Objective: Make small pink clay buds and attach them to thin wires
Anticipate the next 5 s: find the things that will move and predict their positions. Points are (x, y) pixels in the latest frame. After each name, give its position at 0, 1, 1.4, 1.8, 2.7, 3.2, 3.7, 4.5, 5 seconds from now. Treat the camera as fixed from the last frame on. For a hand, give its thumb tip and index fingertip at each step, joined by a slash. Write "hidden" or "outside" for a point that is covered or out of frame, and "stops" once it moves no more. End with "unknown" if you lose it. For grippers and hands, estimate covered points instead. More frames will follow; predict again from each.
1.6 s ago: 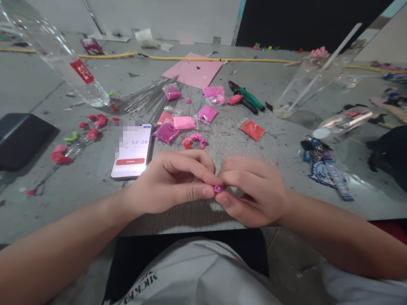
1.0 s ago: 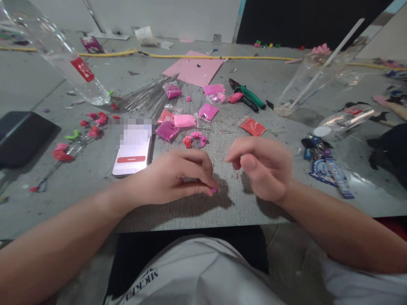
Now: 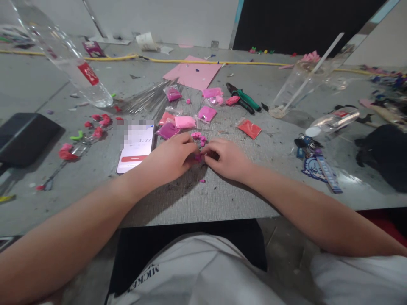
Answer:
left hand: (192, 159)/(195, 159) (200, 159)/(201, 158) (198, 142)/(198, 145) (196, 139)/(194, 142) (200, 145)/(196, 150) (200, 151)/(203, 152) (202, 156)/(201, 158) (199, 154)/(202, 156) (200, 182)/(204, 181)
right hand: (204, 157)/(202, 158) (213, 140)/(213, 142) (219, 131)/(221, 137) (203, 117)/(209, 115) (199, 147)/(198, 146) (199, 151)/(192, 147) (201, 155)/(194, 155) (206, 137)/(208, 138) (213, 130)/(217, 136)

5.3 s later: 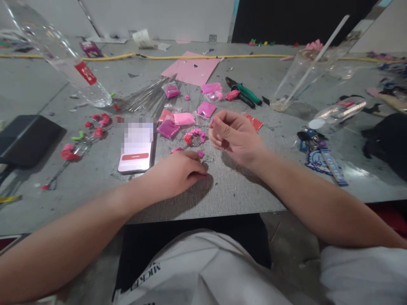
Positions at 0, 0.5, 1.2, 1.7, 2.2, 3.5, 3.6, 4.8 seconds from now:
small magenta clay rosebud: (204, 176) (199, 148) (200, 147) (203, 147) (206, 151) (212, 186) (211, 185) (202, 182)
left hand: (204, 172)/(207, 177) (205, 154)/(203, 150) (203, 155)/(206, 146) (204, 157)/(206, 146) (209, 162)/(212, 154) (212, 189)/(219, 191) (208, 186)/(212, 190) (197, 152)/(195, 151)
right hand: (212, 118)/(216, 128) (217, 140)/(205, 144) (207, 157)/(202, 158) (207, 157)/(201, 158) (208, 161)/(209, 166) (230, 123)/(227, 144) (223, 119)/(226, 139) (201, 151)/(202, 153)

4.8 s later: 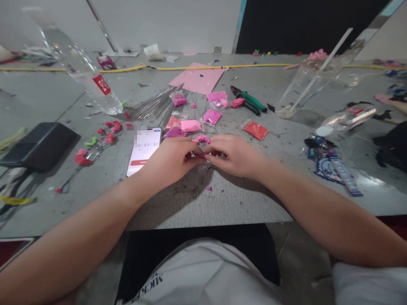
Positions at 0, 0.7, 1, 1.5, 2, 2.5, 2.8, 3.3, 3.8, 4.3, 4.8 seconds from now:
small magenta clay rosebud: (209, 188) (209, 188) (209, 188) (209, 188) (209, 188) (209, 188) (209, 188) (209, 188) (212, 178) (215, 166) (208, 161)
lump of magenta clay: (202, 157) (207, 165) (207, 166) (207, 165) (207, 165) (207, 165) (207, 165) (207, 165) (207, 165) hidden hidden
left hand: (203, 158)/(201, 157) (206, 164)/(206, 165) (206, 164)/(207, 165) (202, 144)/(203, 148) (207, 153)/(209, 159) (206, 158)/(205, 165) (206, 161)/(203, 167) (209, 168)/(209, 171) (206, 191)/(209, 190) (214, 170)/(218, 168) (211, 170)/(211, 163)
right hand: (207, 157)/(208, 160) (211, 138)/(216, 147) (209, 147)/(210, 149) (205, 144)/(207, 146) (205, 158)/(196, 152) (206, 160)/(198, 159) (201, 162)/(203, 158) (211, 146)/(215, 149) (212, 142)/(220, 149) (243, 112)/(226, 141) (221, 165)/(216, 171)

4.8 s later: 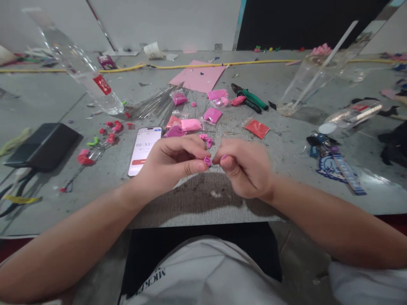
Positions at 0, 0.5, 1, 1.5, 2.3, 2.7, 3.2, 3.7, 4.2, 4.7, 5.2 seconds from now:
small magenta clay rosebud: (207, 160) (208, 162) (210, 164) (212, 162) (214, 184) (210, 183) (206, 182) stops
lump of magenta clay: hidden hidden hidden hidden hidden hidden (205, 157) (201, 149) (201, 156) (206, 168) (205, 167)
left hand: (211, 169)/(211, 162) (210, 171)/(209, 161) (212, 174)/(210, 164) (211, 168)/(214, 162) (215, 186)/(216, 189) (204, 183)/(207, 186) (203, 162)/(201, 161) (205, 154)/(204, 153) (205, 152)/(202, 158) (206, 169)/(207, 171) (209, 164)/(207, 164)
right hand: (221, 164)/(216, 170) (212, 175)/(210, 176) (211, 174)/(211, 179) (209, 170)/(219, 177) (230, 123)/(237, 145) (209, 160)/(214, 162) (209, 161)/(208, 158) (206, 151)/(204, 152) (214, 137)/(217, 143) (210, 141)/(211, 141) (215, 134)/(211, 134)

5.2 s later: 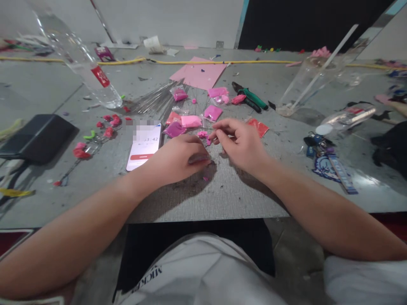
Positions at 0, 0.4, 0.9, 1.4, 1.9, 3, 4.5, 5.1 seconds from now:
small magenta clay rosebud: (205, 178) (205, 178) (205, 178) (205, 178) (205, 178) hidden (211, 154) (215, 161)
left hand: (208, 161)/(207, 161) (210, 151)/(209, 154) (210, 155)/(209, 161) (209, 160)/(207, 165) (209, 157)/(203, 165) (210, 170)/(212, 173) (213, 164)/(213, 156) (215, 164)/(217, 164)
right hand: (215, 131)/(212, 131) (208, 137)/(214, 141) (205, 160)/(198, 156) (207, 157)/(200, 157) (203, 153)/(205, 149) (239, 114)/(218, 142) (214, 163)/(211, 167) (209, 175)/(224, 183)

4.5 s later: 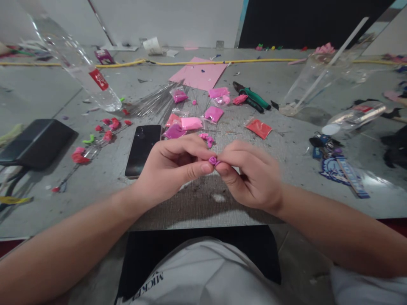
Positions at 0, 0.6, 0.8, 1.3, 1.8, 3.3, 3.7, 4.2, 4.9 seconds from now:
small magenta clay rosebud: (213, 160) (217, 167) (218, 170) (221, 184) (213, 189) stops
lump of magenta clay: hidden hidden hidden hidden hidden (203, 151) (207, 164) stops
left hand: (215, 171)/(214, 162) (217, 171)/(219, 171) (217, 172)/(224, 175) (221, 188)/(226, 189) (209, 186)/(214, 188) (209, 151)/(212, 148) (211, 165)/(210, 163) (207, 151)/(209, 154) (209, 155)/(210, 158)
right hand: (215, 170)/(213, 174) (210, 183)/(227, 191) (209, 188)/(228, 190) (247, 142)/(236, 162) (216, 134)/(231, 148) (213, 148)/(215, 151) (214, 128)/(219, 136) (214, 131)/(213, 134) (207, 157)/(197, 154)

